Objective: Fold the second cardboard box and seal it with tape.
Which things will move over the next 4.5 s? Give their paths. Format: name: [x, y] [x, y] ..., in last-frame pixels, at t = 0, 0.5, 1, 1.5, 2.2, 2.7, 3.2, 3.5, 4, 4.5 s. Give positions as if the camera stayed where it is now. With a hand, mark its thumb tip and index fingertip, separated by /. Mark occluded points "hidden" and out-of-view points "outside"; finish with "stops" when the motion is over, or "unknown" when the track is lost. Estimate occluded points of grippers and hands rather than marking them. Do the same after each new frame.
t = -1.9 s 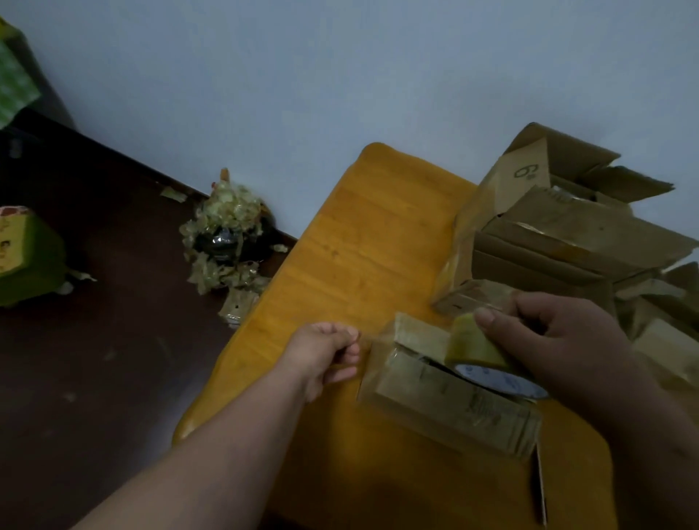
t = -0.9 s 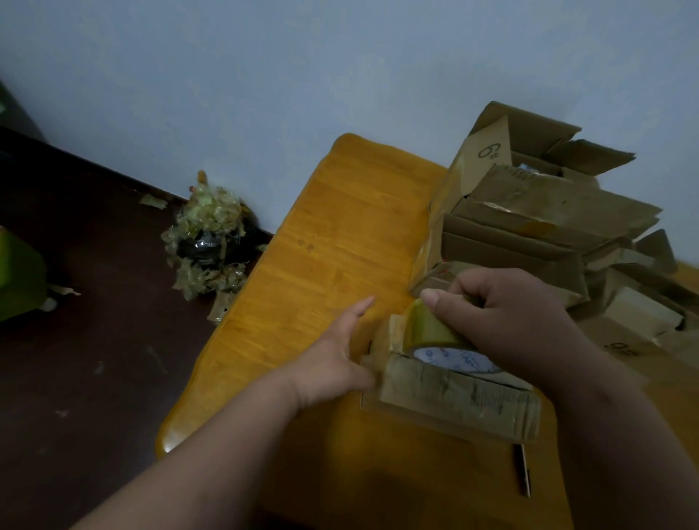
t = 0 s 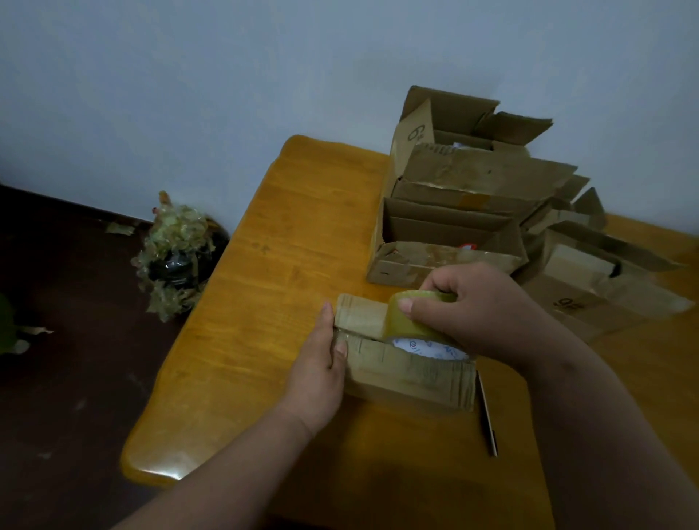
small closed cardboard box: [404, 358] [402, 362] [417, 367] [428, 357] [432, 358] [413, 348] [414, 341] [487, 368] [391, 338] [334, 334]
roll of yellowish packing tape: [426, 326] [433, 352] [443, 352] [516, 367] [516, 384] [493, 376] [507, 363] [527, 309] [529, 329] [410, 353]
left hand: [344, 337]/[329, 293] [352, 342]/[349, 303] [398, 394]/[366, 303] [384, 381]/[366, 302] [383, 379]/[389, 318] [448, 398]/[439, 317] [474, 404]/[506, 306] [478, 387]/[485, 257] [355, 369]/[353, 249] [379, 389]/[401, 266]
right hand: [398, 298]/[417, 313] [404, 323]/[420, 331] [436, 324]/[447, 344] [508, 336]/[508, 352] [482, 353]/[505, 366] [470, 354]/[488, 367] [525, 355]/[505, 347] [567, 283]/[524, 315] [505, 307]/[523, 322] [386, 339]/[410, 351]

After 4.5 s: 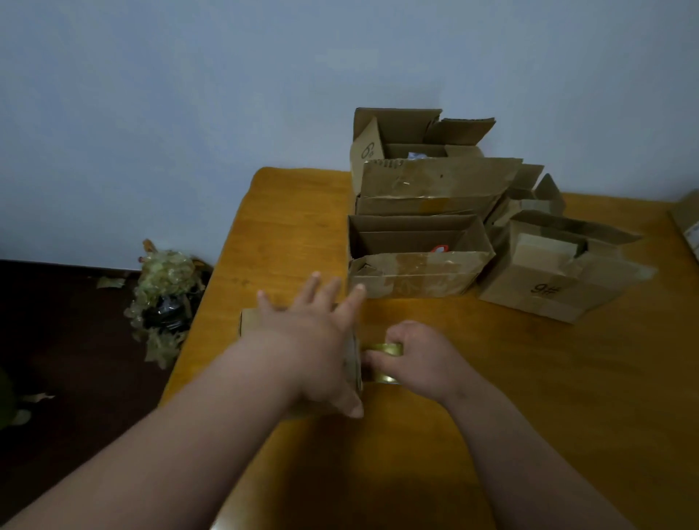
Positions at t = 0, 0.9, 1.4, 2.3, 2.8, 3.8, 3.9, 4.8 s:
small closed cardboard box: [300, 358] [380, 368] [372, 350] [364, 346] [346, 339] [369, 337] [365, 337] [291, 346]
roll of yellowish packing tape: [388, 363] [362, 338] [478, 348] [454, 351] [447, 350] [473, 305] [487, 311] [381, 355]
left hand: [358, 405]/[364, 280] [340, 422]/[338, 314] [330, 414]/[326, 309] [390, 408]/[390, 318] [408, 398]/[418, 296] [344, 405]/[334, 291] [340, 405]/[331, 293] [340, 399]/[349, 277]
right hand: [362, 353]/[388, 361] [349, 314]/[370, 324] [430, 331]/[453, 317] [426, 334]/[444, 337] [449, 325]/[444, 329] [451, 291]/[471, 294] [443, 298]/[476, 293] [347, 331]/[364, 342]

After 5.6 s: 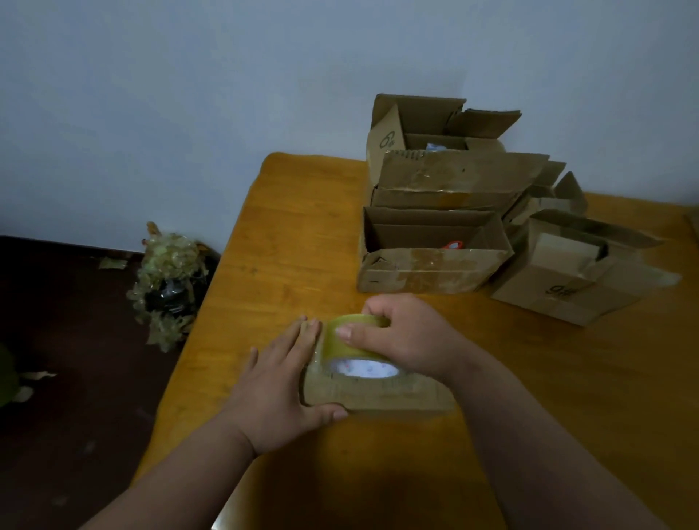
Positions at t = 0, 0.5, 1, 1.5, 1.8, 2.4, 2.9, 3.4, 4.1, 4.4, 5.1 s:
small closed cardboard box: [377, 377] [433, 396] stops
roll of yellowish packing tape: [360, 348] [400, 349] [402, 339] [390, 332] [410, 330] [441, 338] [450, 344] [453, 348] [452, 347] [443, 335] [406, 310]
slim metal utility knife: [496, 410] [496, 410] [496, 410] [496, 410] [496, 410] [558, 369] [499, 451] [466, 431] [459, 421] [505, 426] [446, 353]
left hand: [346, 412]/[313, 312] [354, 383]/[344, 299] [351, 350]/[371, 345] [356, 370]/[376, 355] [386, 368]/[406, 348] [416, 377]/[420, 381] [429, 377]/[418, 382] [431, 381]/[419, 387] [435, 375]/[418, 378] [425, 367]/[424, 362] [398, 348]/[404, 342]
right hand: [336, 328]/[366, 339] [373, 323]/[396, 337] [392, 310]/[403, 304] [421, 268]/[412, 291] [509, 381]/[508, 388] [541, 374]/[543, 363] [485, 427]/[474, 437] [463, 413]/[454, 423] [478, 421]/[456, 418] [498, 413]/[500, 431] [382, 414]/[438, 343]

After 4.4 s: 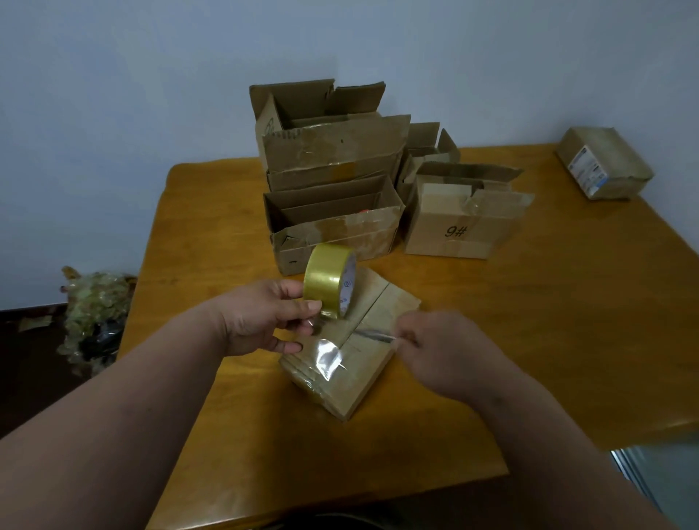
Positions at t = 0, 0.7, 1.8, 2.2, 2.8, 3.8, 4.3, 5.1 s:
small closed cardboard box: [351, 343] [351, 343] [351, 343] [351, 343] [351, 343] [351, 343] [352, 340] [348, 326]
roll of yellowish packing tape: [330, 280] [285, 262] [271, 298] [259, 348] [233, 346] [238, 372] stops
slim metal utility knife: [384, 337] [339, 297] [351, 304] [349, 307] [345, 305] [353, 299] [362, 294] [359, 290]
left hand: [322, 312]/[326, 310] [296, 302]/[302, 296] [271, 340]/[276, 317] [246, 388]/[243, 354] [242, 400]/[244, 387] [226, 330]/[218, 327] [364, 386]/[330, 324] [326, 340]/[323, 337]
right hand: [392, 334]/[397, 348] [298, 365]/[344, 295] [349, 313]/[354, 322] [351, 312]/[358, 322] [350, 310]/[357, 322] [355, 306]/[361, 316] [363, 303]/[372, 313] [358, 301]/[362, 299]

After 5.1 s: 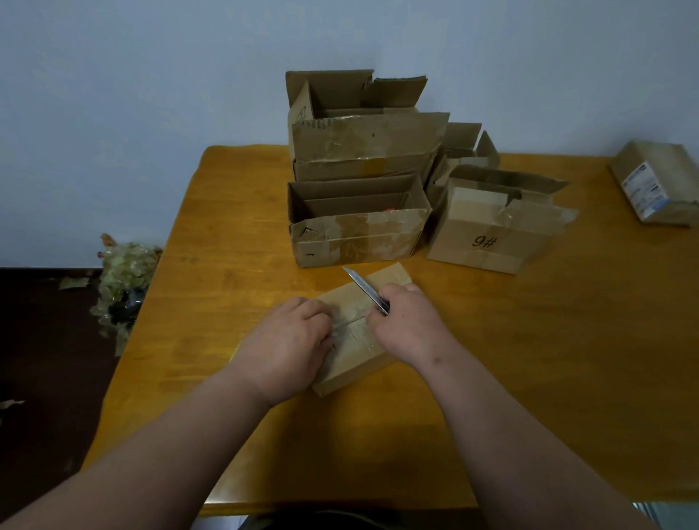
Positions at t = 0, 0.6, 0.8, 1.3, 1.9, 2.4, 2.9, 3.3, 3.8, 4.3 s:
small closed cardboard box: [356, 328] [356, 322] [352, 322] [351, 321] [353, 320] [357, 319] stops
slim metal utility knife: [371, 293] [370, 288] [369, 288] [371, 274] [361, 274] [326, 283] [315, 283] [292, 286] [311, 275] [319, 291]
left hand: [331, 340]/[329, 336] [289, 306]/[294, 319] [284, 312]/[290, 318] [267, 327]/[267, 321] [243, 298]/[255, 305] [258, 300]/[272, 296] [272, 311]/[265, 286] [318, 345]/[306, 298] [313, 346]/[297, 283] [314, 339]/[289, 278]
right hand: [369, 304]/[375, 302] [368, 299]/[372, 297] [365, 300]/[372, 297] [357, 292]/[370, 280] [348, 291]/[362, 281] [293, 286]/[317, 300] [305, 300]/[310, 303] [293, 294]/[302, 306] [316, 291]/[322, 293] [328, 302]/[336, 296]

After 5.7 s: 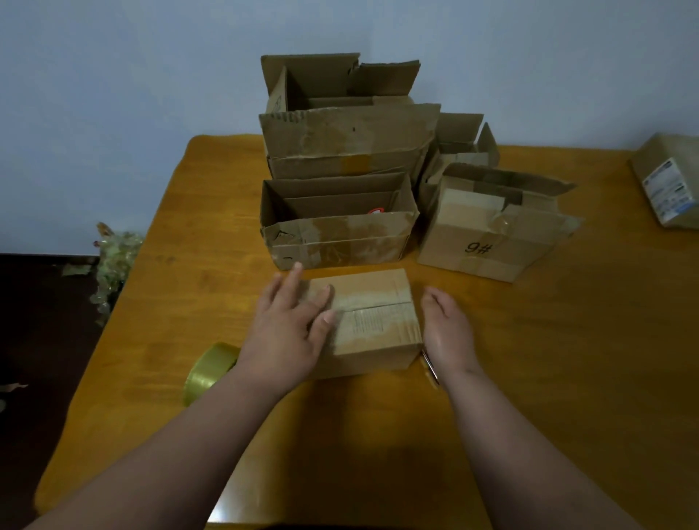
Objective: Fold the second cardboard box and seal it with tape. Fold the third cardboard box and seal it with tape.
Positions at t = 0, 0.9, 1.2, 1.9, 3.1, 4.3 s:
small closed cardboard box: [355, 322] [332, 319] [328, 319] [523, 317] outside outside
slim metal utility knife: [429, 366] hidden hidden [449, 362] stops
left hand: [334, 313]/[322, 277] [324, 299]/[300, 292] [312, 296]/[301, 292] [447, 277]/[426, 246] outside [402, 290]/[389, 273]
right hand: [423, 290]/[427, 281] [344, 299]/[398, 273] [344, 293]/[404, 278] [555, 299]/[587, 272] outside [442, 272]/[436, 261]

